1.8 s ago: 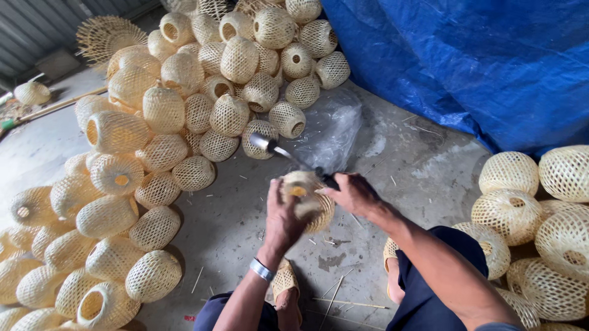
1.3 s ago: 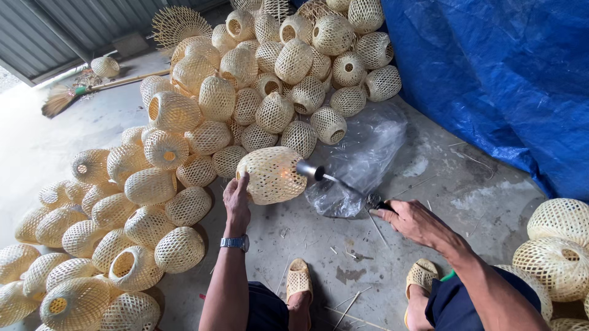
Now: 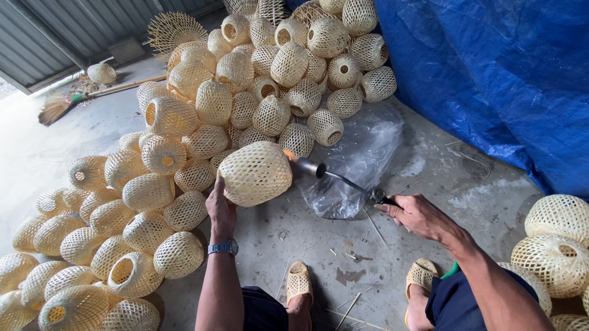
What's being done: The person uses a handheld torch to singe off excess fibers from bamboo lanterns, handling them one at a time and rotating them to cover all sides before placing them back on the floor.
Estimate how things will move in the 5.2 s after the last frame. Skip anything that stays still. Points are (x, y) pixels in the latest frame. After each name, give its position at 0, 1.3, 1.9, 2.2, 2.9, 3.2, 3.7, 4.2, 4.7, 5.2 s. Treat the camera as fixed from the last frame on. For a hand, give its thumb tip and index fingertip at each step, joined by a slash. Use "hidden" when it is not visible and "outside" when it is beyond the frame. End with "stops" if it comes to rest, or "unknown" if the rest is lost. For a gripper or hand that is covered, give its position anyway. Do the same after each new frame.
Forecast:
handheld gas torch: (353, 185) (360, 190) (358, 191) (353, 193) (348, 193) (353, 191) (354, 195) (350, 194) (345, 205) (354, 163)
woven bamboo lantern: (256, 173) (255, 200) (253, 178) (260, 171) (263, 187) (261, 198) (248, 183) (264, 198) (254, 179) (284, 193)
left hand: (218, 179)/(227, 175) (215, 185)/(234, 178) (214, 184)/(237, 174) (222, 186)/(244, 180) (232, 181)/(236, 182) (220, 185)/(230, 183) (213, 189)/(228, 179) (225, 186)/(234, 186) (214, 187)/(224, 178) (250, 189)/(269, 182)
right hand: (382, 209)/(382, 213) (396, 211)/(404, 223) (392, 211)/(396, 221) (384, 215)/(386, 221) (380, 212)/(383, 217) (387, 209)/(394, 222) (384, 214)/(388, 224) (386, 213)/(388, 221) (382, 222)/(386, 228) (375, 199)/(376, 196)

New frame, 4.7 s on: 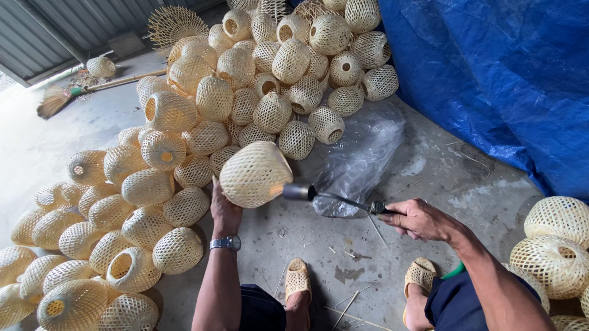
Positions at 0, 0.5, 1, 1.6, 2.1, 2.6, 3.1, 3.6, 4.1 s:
handheld gas torch: (347, 200) (356, 158) (348, 154) (346, 164) (353, 197) (365, 192) (350, 195) (370, 190) (329, 192)
woven bamboo lantern: (256, 174) (286, 188) (333, 205) (350, 213) (279, 185) (264, 194) (262, 186) (274, 187) (578, 213)
left hand: (216, 182)/(226, 173) (252, 184)/(270, 178) (297, 198)/(314, 196) (362, 249)/(360, 225) (276, 198)/(264, 195) (227, 201)/(230, 187) (234, 206)/(244, 199) (257, 207)/(247, 195) (516, 218)/(517, 184)
right hand: (384, 218)/(388, 224) (377, 195)/(378, 191) (360, 193)/(374, 192) (366, 198)/(380, 194) (386, 212)/(392, 217) (401, 207)/(409, 220) (381, 212)/(385, 217) (384, 211)/(397, 213) (361, 209)/(358, 201)

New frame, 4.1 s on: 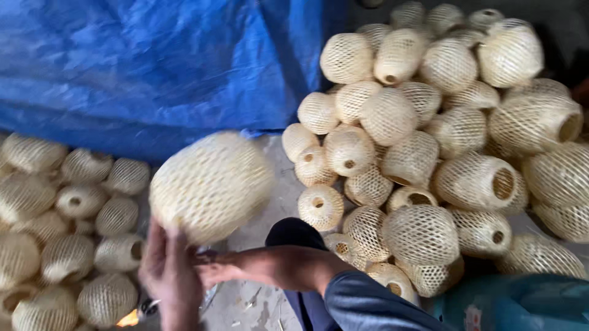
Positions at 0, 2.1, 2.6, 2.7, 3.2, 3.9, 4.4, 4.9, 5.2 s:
handheld gas torch: (158, 302) hidden hidden hidden (169, 262) (135, 316) (136, 308) (138, 299) (142, 302)
left hand: (181, 229)/(168, 207) outside outside outside outside outside outside outside outside

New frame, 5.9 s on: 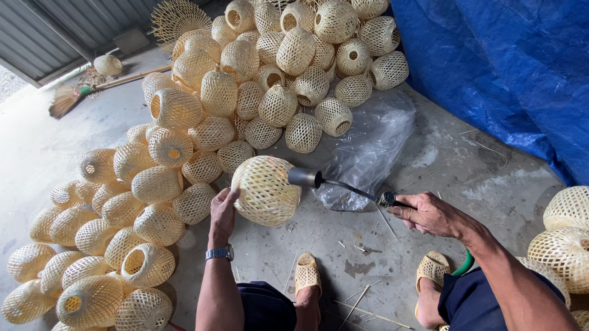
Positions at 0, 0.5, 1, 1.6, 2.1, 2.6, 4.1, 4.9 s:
handheld gas torch: (352, 188) (361, 190) (358, 188) (353, 185) (349, 153) (359, 149) (378, 142) (350, 181)
woven bamboo lantern: (266, 190) (262, 184) (267, 181) (273, 184) (313, 192) (344, 204) (318, 173) (257, 170)
left hand: (234, 189)/(240, 188) (224, 186)/(236, 178) (241, 184)/(245, 185) (281, 199)/(260, 191) (337, 221)/(317, 205) (327, 218)/(315, 193) (281, 190)/(293, 178) (249, 185)/(255, 188)
right hand: (391, 209)/(396, 217) (397, 209)/(400, 216) (394, 207)/(398, 210) (383, 205)/(386, 203) (356, 197)/(377, 194) (375, 185)/(384, 185) (389, 174)/(396, 185) (378, 208)/(386, 214)

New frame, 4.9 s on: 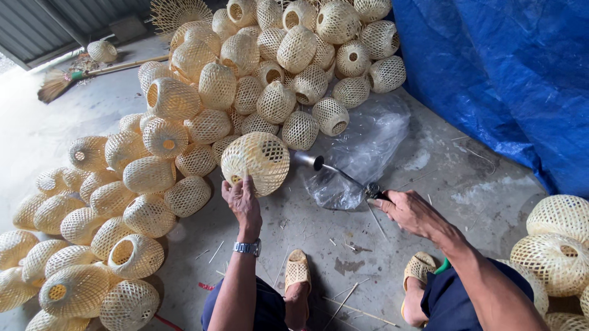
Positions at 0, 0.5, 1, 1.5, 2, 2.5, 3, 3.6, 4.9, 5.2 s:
handheld gas torch: (348, 177) (348, 183) (357, 186) (367, 191) (370, 190) (374, 176) (364, 177) (351, 187) (357, 190) (360, 188)
woven bamboo lantern: (255, 164) (262, 167) (269, 177) (269, 206) (265, 219) (260, 187) (257, 166) (263, 163) (267, 191) (265, 201)
left hand: (246, 178)/(252, 181) (252, 179)/(249, 179) (249, 181)/(248, 181) (236, 189)/(245, 184) (233, 194)/(245, 189) (238, 190)/(256, 182) (239, 183)/(257, 172) (236, 187)/(250, 182) (234, 179)/(242, 172) (229, 184)/(240, 179)
right hand: (375, 204)/(382, 211) (381, 205)/(387, 214) (388, 205)/(397, 216) (404, 209)/(419, 223) (409, 207)/(420, 220) (415, 200)/(424, 216) (401, 200)/(404, 213) (384, 204)/(385, 213) (394, 206)/(403, 218) (397, 205)/(405, 218)

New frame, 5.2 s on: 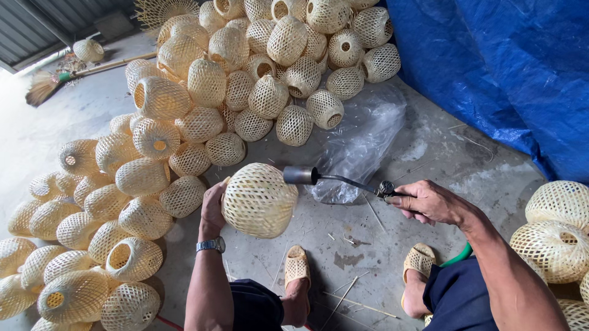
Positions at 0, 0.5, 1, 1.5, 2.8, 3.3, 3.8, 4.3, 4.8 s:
handheld gas torch: (353, 183) (356, 177) (352, 169) (345, 186) (357, 175) (344, 196) (362, 175) (358, 182) (358, 170)
woven bamboo lantern: (260, 200) (248, 184) (251, 173) (252, 170) (255, 179) (254, 162) (269, 192) (269, 175) (283, 173)
left hand: (221, 184)/(233, 179) (212, 184)/(228, 174) (216, 179)/(232, 168) (213, 178)/(227, 166) (219, 177)/(232, 167) (224, 182)/(241, 177) (228, 177)/(242, 172) (238, 185)/(256, 187) (249, 189)/(274, 174)
right hand: (391, 200)/(400, 212) (393, 197)/(403, 212) (386, 193)/(390, 205) (382, 205)/(394, 216) (392, 193)/(408, 206) (378, 208)/(386, 216) (396, 191)/(413, 206) (385, 200)/(397, 207) (383, 193)/(394, 202)

